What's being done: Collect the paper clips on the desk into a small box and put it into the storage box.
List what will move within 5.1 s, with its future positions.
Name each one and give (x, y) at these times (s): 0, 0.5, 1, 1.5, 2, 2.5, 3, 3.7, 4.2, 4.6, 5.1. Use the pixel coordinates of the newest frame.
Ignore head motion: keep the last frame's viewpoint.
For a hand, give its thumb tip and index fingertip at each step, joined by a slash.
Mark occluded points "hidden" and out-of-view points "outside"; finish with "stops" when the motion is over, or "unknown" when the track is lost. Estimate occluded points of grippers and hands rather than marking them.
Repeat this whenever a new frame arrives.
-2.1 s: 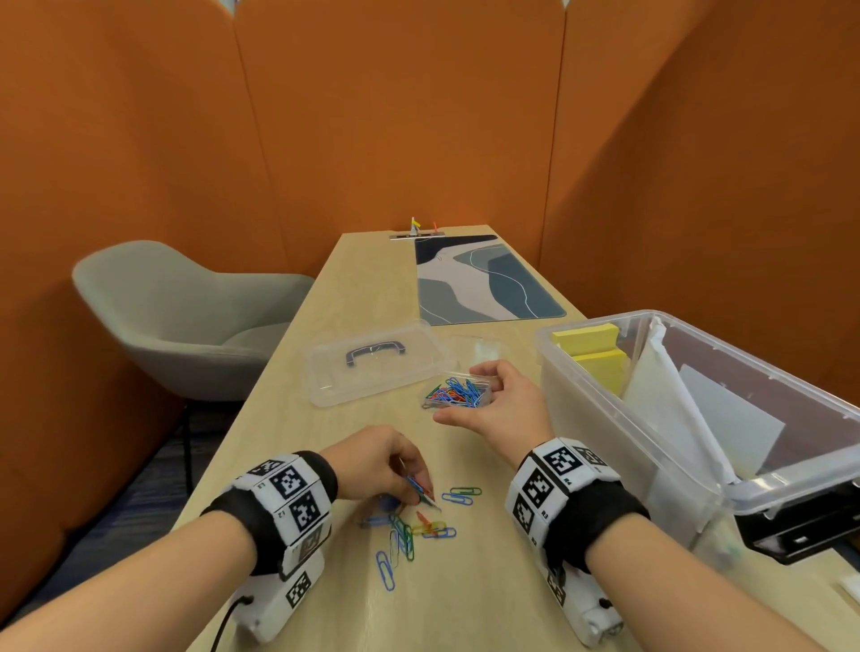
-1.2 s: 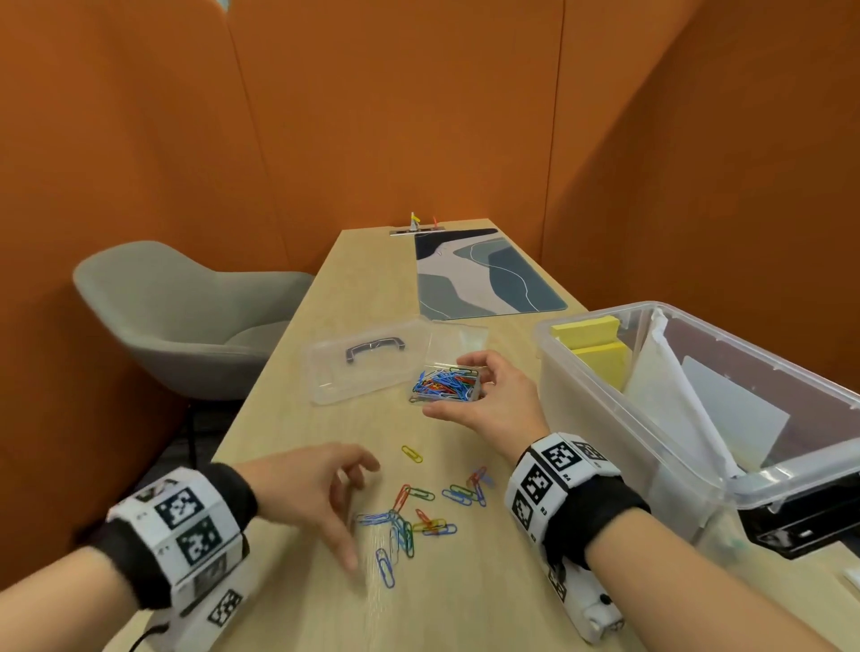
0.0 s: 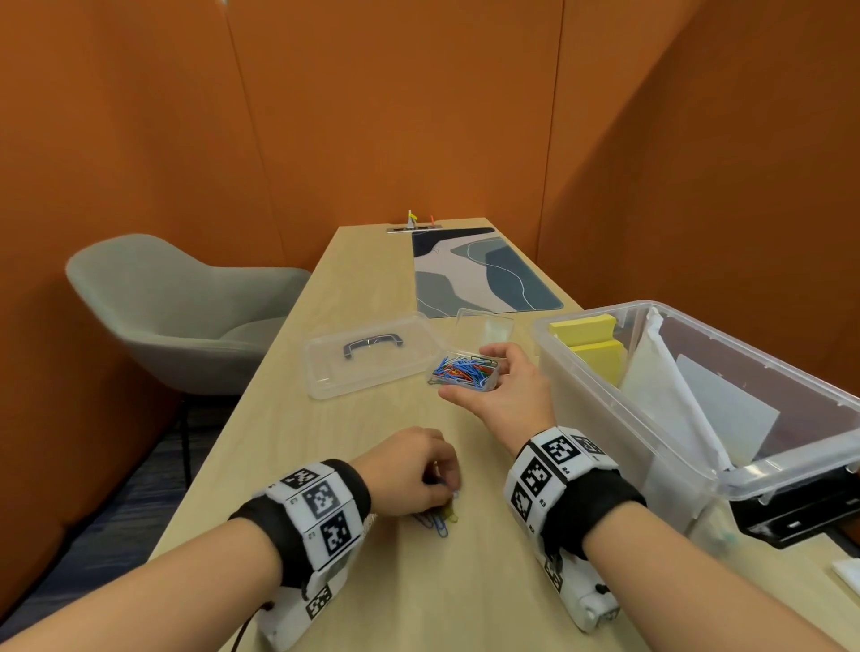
small clear plastic paper clip box: (465, 372) (458, 373) (453, 375) stops
bunch of colored paper clips: (437, 514) (437, 506) (433, 387) (443, 373) hidden hidden hidden hidden hidden hidden hidden
few blue and green paper clips: hidden hidden (410, 510) (410, 510) (417, 503) (429, 502) (443, 372) hidden hidden hidden hidden
blue and green paper clip pair: hidden hidden (438, 535) (438, 535) (438, 535) (438, 535) (438, 535) (438, 535) (428, 535) (413, 519) (444, 364)
red paper clip: hidden hidden (400, 476) (400, 476) (433, 497) (457, 518) (457, 518) (457, 518) (469, 546) (460, 536) (460, 536)
left hand: (455, 487)/(458, 477) (434, 516)/(450, 495) (419, 392)/(430, 383) (409, 346)/(422, 338) (431, 537)/(443, 478) (421, 506)/(438, 493) (432, 378)/(446, 368) (422, 541)/(442, 478) (457, 542)/(471, 525) (434, 510)/(446, 506) (467, 354)/(469, 351)
right hand: (440, 387)/(477, 349) (433, 391)/(470, 350) (423, 403)/(456, 357) (421, 402)/(455, 359) (425, 399)/(462, 356) (425, 402)/(460, 358) (421, 405)/(457, 361) stops

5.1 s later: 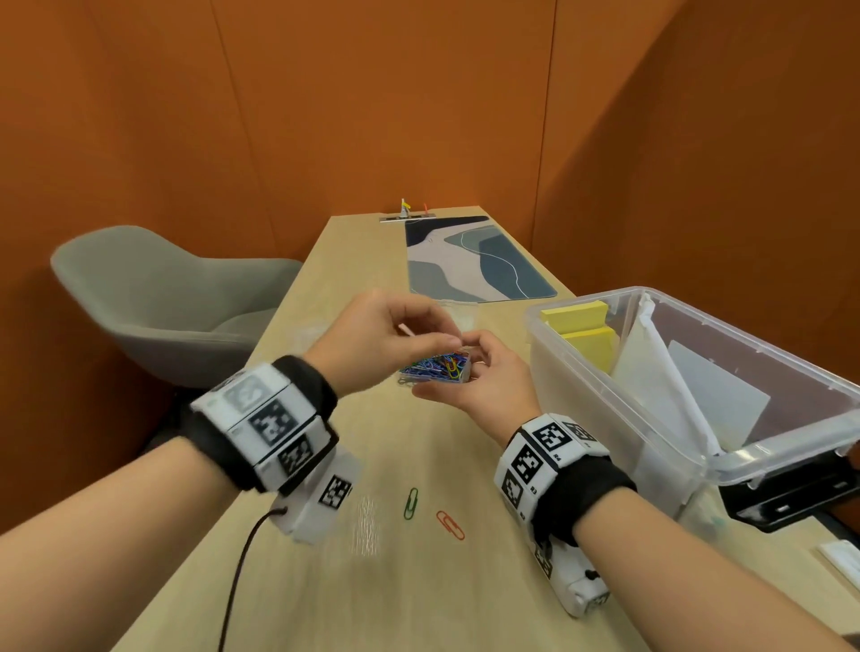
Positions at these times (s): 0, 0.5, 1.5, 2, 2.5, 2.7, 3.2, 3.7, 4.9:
red paper clip: (450, 524) (450, 524) (469, 530) (436, 346) hidden hidden hidden hidden hidden
left hand: (457, 342)/(458, 339) (446, 527)/(442, 486) (455, 526)/(456, 526) (429, 340)/(433, 338) (416, 318)/(434, 347) (438, 319)/(421, 347) (401, 317)/(436, 350) (439, 351)/(446, 361) (456, 391)/(445, 359)
right hand: (411, 392)/(444, 348) (409, 393)/(443, 347) (409, 394)/(443, 348) (410, 394)/(442, 348) (410, 389)/(443, 339) (412, 403)/(464, 333) (470, 356)/(471, 340) (475, 330)/(458, 345) (446, 357)/(440, 366)

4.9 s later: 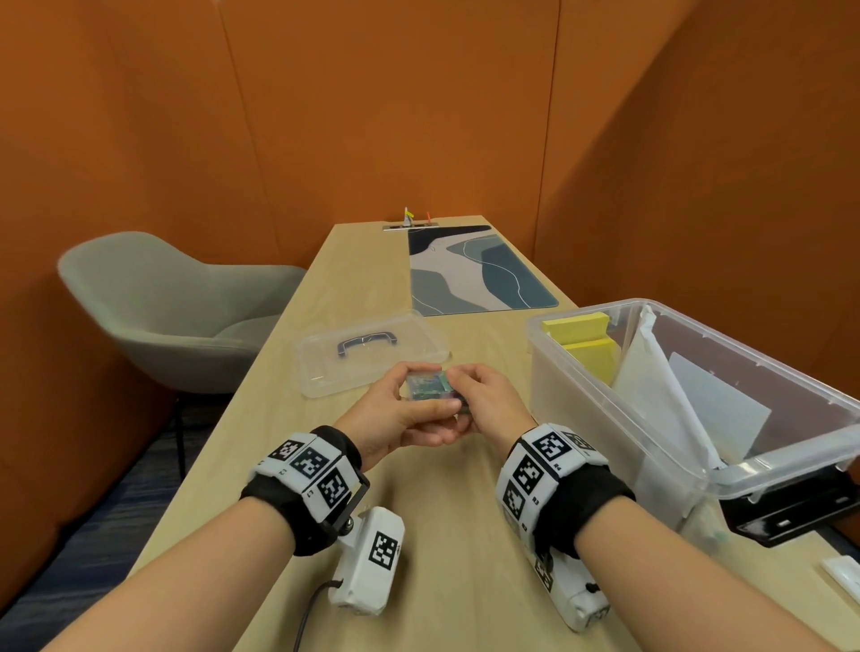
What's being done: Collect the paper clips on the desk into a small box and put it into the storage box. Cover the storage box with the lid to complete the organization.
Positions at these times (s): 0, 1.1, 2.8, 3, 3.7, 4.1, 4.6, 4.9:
small clear plastic paper clip box: (435, 389) hidden (577, 391) (577, 391) hidden hidden hidden hidden
large clear storage box: (688, 421) (688, 421) (688, 421) (688, 421) (688, 421) (658, 438) (583, 432) (535, 393)
clear lid with black handle: (367, 354) (367, 354) hidden hidden (686, 378) (642, 381) (566, 375) (526, 336)

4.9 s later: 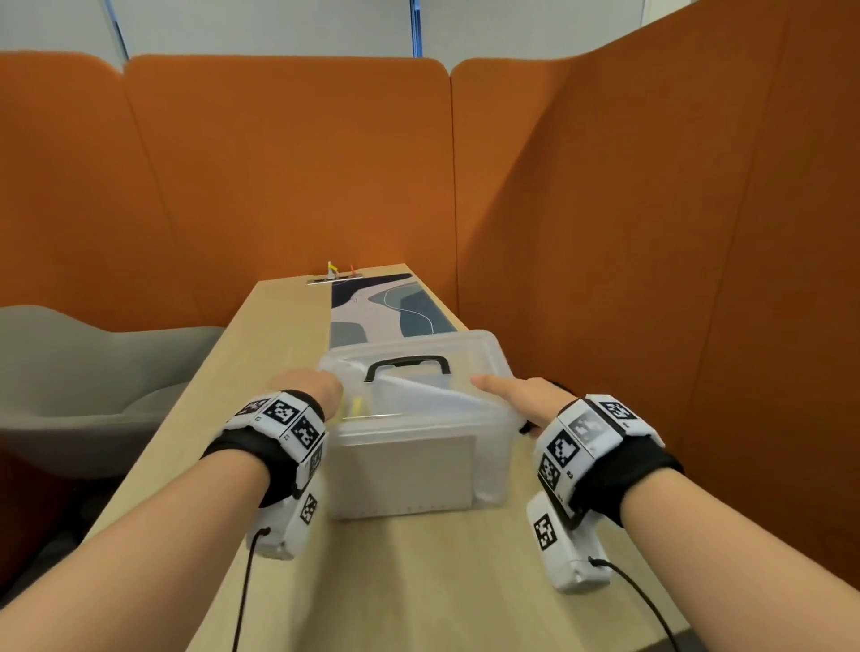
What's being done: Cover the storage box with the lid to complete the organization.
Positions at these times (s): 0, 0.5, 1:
large clear storage box: (417, 437) (373, 442) (364, 441)
clear lid with black handle: (414, 383) (369, 389) (365, 391)
left hand: (321, 376)/(311, 385) (312, 371)/(268, 410) (314, 387)/(263, 402)
right hand: (472, 376)/(514, 394) (425, 381)/(467, 374) (414, 384)/(453, 370)

